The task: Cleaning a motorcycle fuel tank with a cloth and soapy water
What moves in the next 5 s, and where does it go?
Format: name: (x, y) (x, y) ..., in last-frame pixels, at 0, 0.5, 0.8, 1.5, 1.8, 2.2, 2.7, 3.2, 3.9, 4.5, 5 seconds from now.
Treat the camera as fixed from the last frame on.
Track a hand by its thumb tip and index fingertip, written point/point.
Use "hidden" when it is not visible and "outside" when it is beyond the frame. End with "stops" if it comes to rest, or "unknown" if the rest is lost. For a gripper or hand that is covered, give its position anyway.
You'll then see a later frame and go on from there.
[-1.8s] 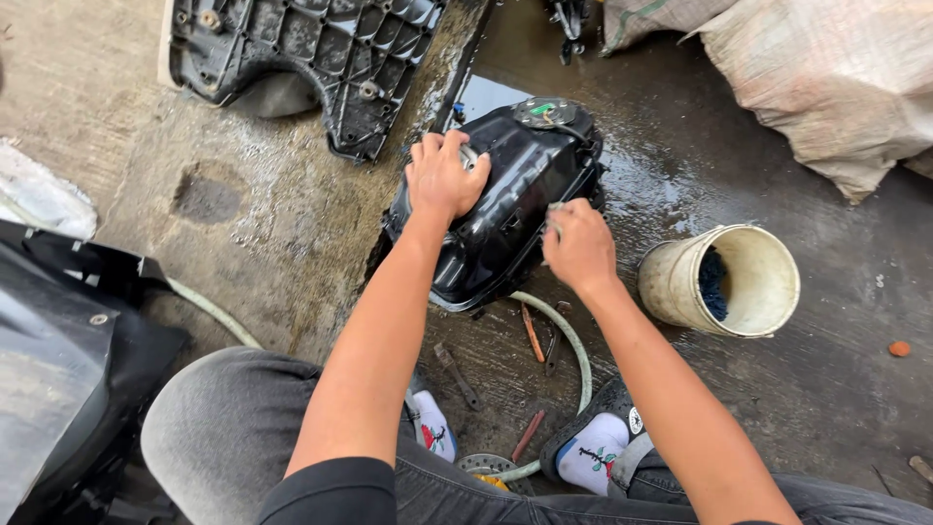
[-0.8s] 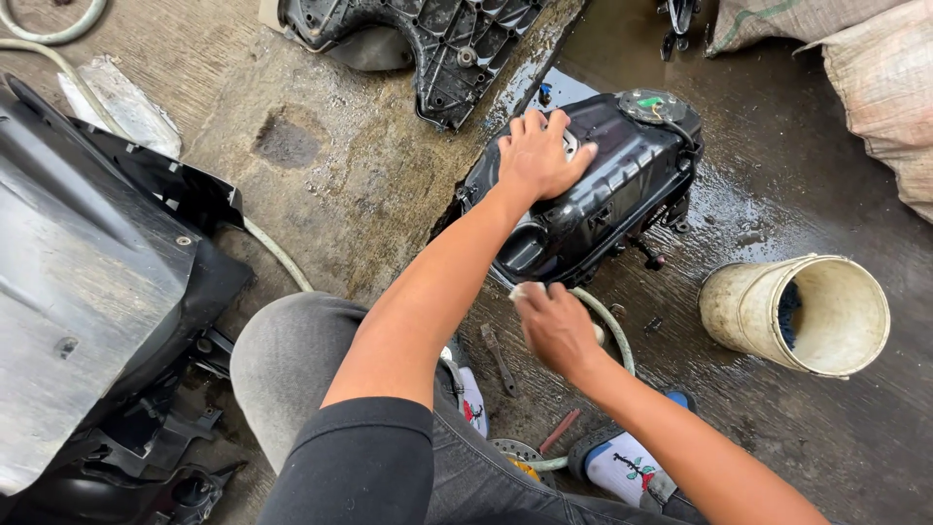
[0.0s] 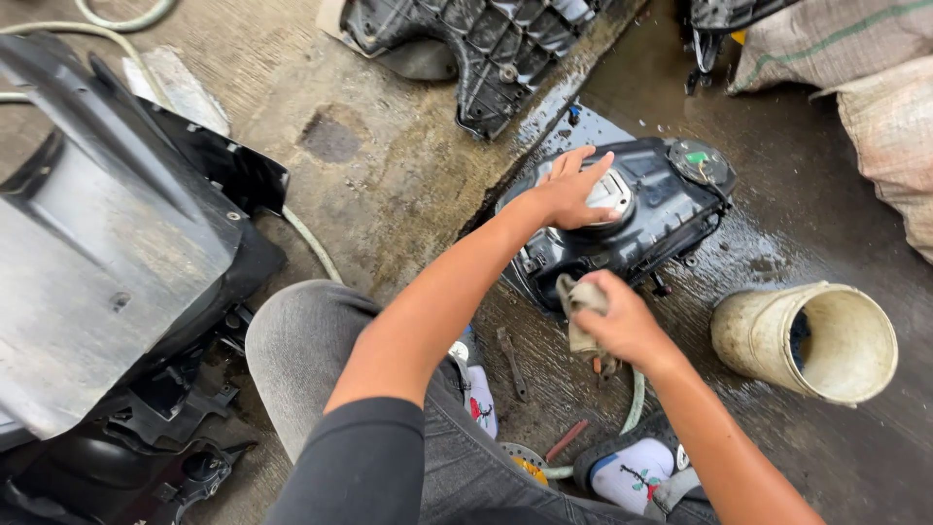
black motorcycle fuel tank: (620, 216) (591, 228) (594, 226) (604, 225) (599, 225) (600, 227) (601, 227) (602, 224) (630, 240) (661, 248) (635, 241)
beige cleaning cloth: (582, 309) (466, 200) (486, 225) (495, 261) (507, 288) (503, 285) (513, 299) (574, 337) (645, 263) (721, 274) (709, 273)
left hand: (618, 216)/(609, 157) (470, 195)/(463, 169) (478, 240)/(488, 215) (498, 276)/(505, 277) (517, 302)/(518, 295) (506, 289)/(504, 271) (511, 315)/(509, 291) (580, 357)/(565, 329) (657, 222)/(647, 224) (648, 265)/(620, 225) (645, 251)/(616, 187)
right hand: (575, 319)/(575, 288) (594, 185)/(609, 150) (605, 205)/(620, 168) (605, 199)/(622, 161) (603, 199)/(620, 159) (602, 203)/(620, 161) (599, 204)/(618, 159) (595, 198)/(619, 157) (676, 260)/(680, 214) (727, 273)/(736, 261) (718, 266)/(710, 268)

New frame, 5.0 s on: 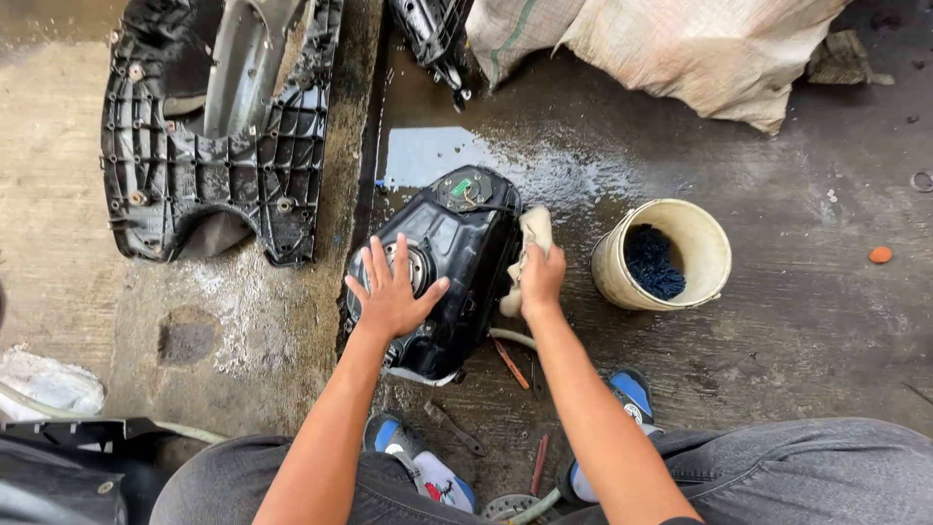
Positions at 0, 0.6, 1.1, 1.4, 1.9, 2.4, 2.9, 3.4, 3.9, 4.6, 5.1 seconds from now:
black motorcycle fuel tank: (440, 273) (431, 269) (439, 271) (443, 274) (445, 272) (476, 291) (481, 275) (463, 264) (459, 268) (463, 287) (461, 278)
beige cleaning cloth: (529, 254) (510, 310) (534, 291) (510, 280) (505, 283) (521, 303) (520, 281) (512, 252) (514, 247) (544, 235) (474, 268)
left hand: (447, 280)/(400, 237) (448, 280)/(401, 234) (434, 269)/(382, 236) (448, 273)/(377, 242) (424, 255)/(383, 240) (435, 248)/(426, 257) (435, 212)/(411, 211) (424, 253)/(414, 241) (435, 261)/(431, 254) (447, 291)/(447, 270) (413, 272)/(422, 240)
right hand: (529, 245)/(530, 247) (500, 315)/(494, 317) (529, 260)/(527, 262) (506, 259)/(513, 257) (505, 255)/(502, 273) (519, 261)/(522, 276) (515, 245)/(520, 257) (498, 211)/(508, 218) (498, 207)/(505, 214) (524, 204)/(538, 194) (491, 280)/(463, 270)

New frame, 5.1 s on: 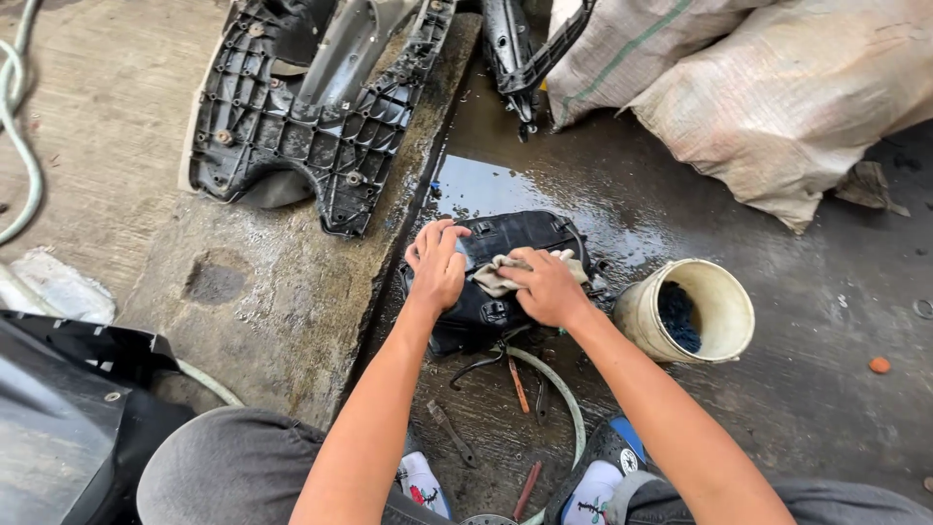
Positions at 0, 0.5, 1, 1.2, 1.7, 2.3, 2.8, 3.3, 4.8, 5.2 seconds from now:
beige cleaning cloth: (510, 273) (512, 277) (492, 288) (513, 282) (493, 297) (500, 290) (478, 316) (511, 326) (553, 291) (554, 294)
left hand: (456, 261)/(470, 235) (452, 257)/(455, 230) (453, 256)/(452, 231) (452, 255)/(452, 230) (455, 255)/(453, 232) (476, 256)/(473, 256) (462, 249)/(467, 243) (486, 259)/(480, 251) (482, 267)/(479, 259) (483, 272)/(479, 261)
right hand: (523, 287)/(500, 272) (510, 289)/(496, 278) (490, 299)/(480, 303) (472, 312)/(466, 303) (488, 285)/(486, 288) (506, 289)/(501, 287) (474, 324)/(471, 322) (482, 329)/(467, 314) (550, 303)/(553, 288) (544, 271)/(528, 269)

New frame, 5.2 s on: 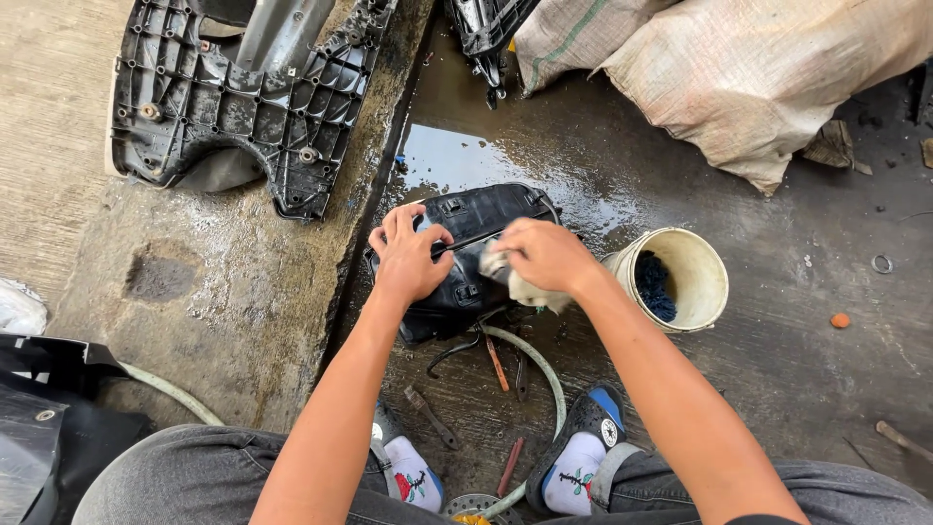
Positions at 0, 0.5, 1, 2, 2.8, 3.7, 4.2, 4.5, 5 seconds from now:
beige cleaning cloth: (525, 279) (506, 267) (545, 248) (528, 237) (560, 279) (570, 235) (567, 241) (589, 233) (586, 222)
right hand: (514, 256)/(497, 253) (502, 252)/(489, 247) (545, 235)/(543, 233) (532, 260)/(533, 237) (554, 293)/(558, 277) (567, 238)/(566, 227) (568, 247)/(583, 235) (594, 224)/(604, 226) (580, 220)/(597, 215)

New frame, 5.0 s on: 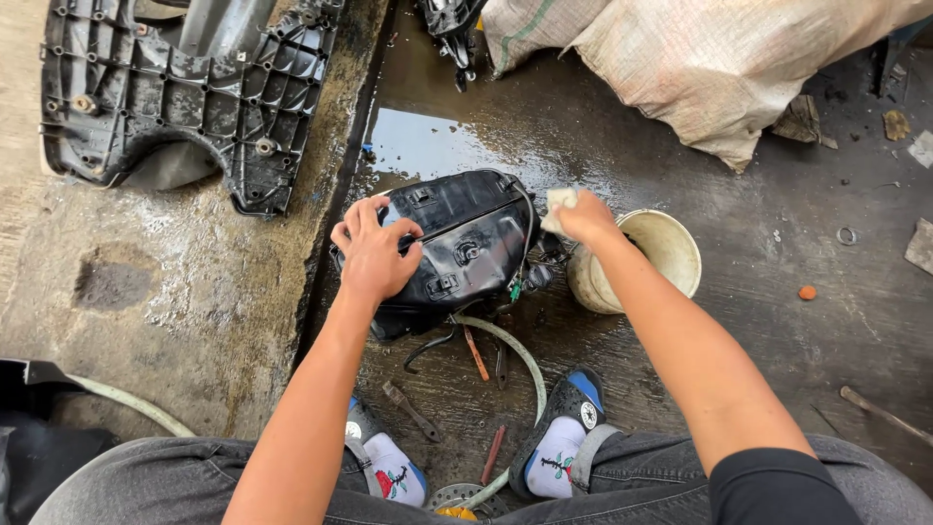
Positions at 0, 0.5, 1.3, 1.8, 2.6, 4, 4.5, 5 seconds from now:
black motorcycle fuel tank: (440, 248) (440, 250) (438, 253) (436, 253) (431, 249) (423, 255) stops
beige cleaning cloth: (558, 210) (535, 218) (475, 277) (426, 297) (359, 321) (404, 312) (398, 309) (374, 312)
left hand: (418, 249)/(414, 238) (419, 248)/(416, 239) (419, 231)/(412, 224) (414, 225)/(413, 220) (414, 213)/(416, 199) (379, 288)/(391, 289) (367, 299)/(378, 293) (370, 302)/(364, 305)
right hand: (552, 209)/(569, 203) (534, 227)/(529, 223) (478, 295)/(465, 265) (425, 313)/(416, 283) (381, 337)/(363, 328) (432, 242)/(419, 212) (426, 239)/(413, 210) (428, 234)/(415, 205)

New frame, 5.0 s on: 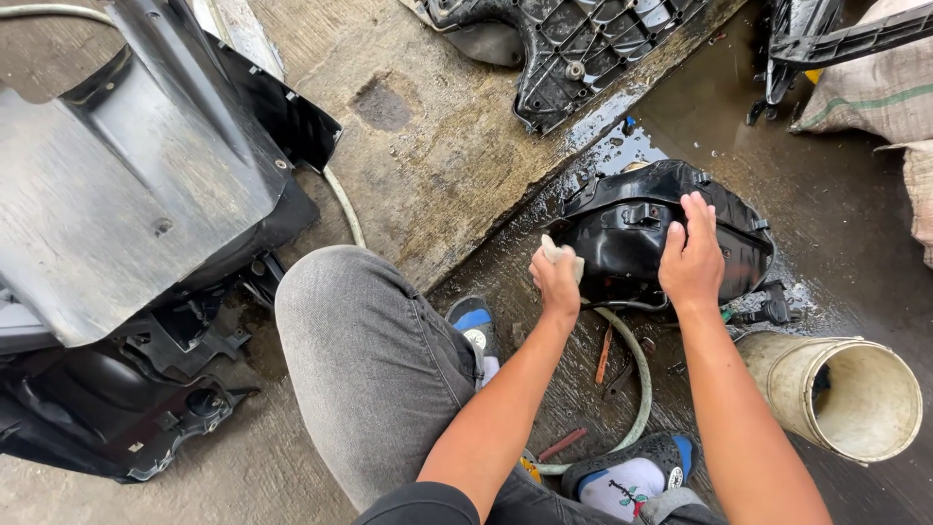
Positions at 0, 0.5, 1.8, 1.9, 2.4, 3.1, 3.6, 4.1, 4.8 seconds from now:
black motorcycle fuel tank: (662, 233) (665, 235) (663, 236) (664, 235) (673, 237) (697, 259) (687, 242) (691, 247) (660, 266)
beige cleaning cloth: (563, 258) (559, 252) (551, 272) (550, 276) (619, 282) (676, 343) (594, 298) (655, 334) (730, 296)
left hand: (571, 248)/(554, 248) (580, 244)/(562, 248) (546, 269)/(543, 263) (543, 271)/(544, 275) (615, 268)/(606, 266) (672, 247)/(668, 237) (644, 217)/(640, 191) (647, 222)/(631, 191) (624, 176)/(601, 179)
right hand: (675, 227)/(683, 195) (670, 229)/(680, 198) (672, 230)/(679, 198) (673, 229)/(680, 198) (679, 228)/(676, 200) (678, 347)/(708, 356) (579, 308)/(588, 294) (677, 340)/(678, 334) (758, 291)/(747, 288)

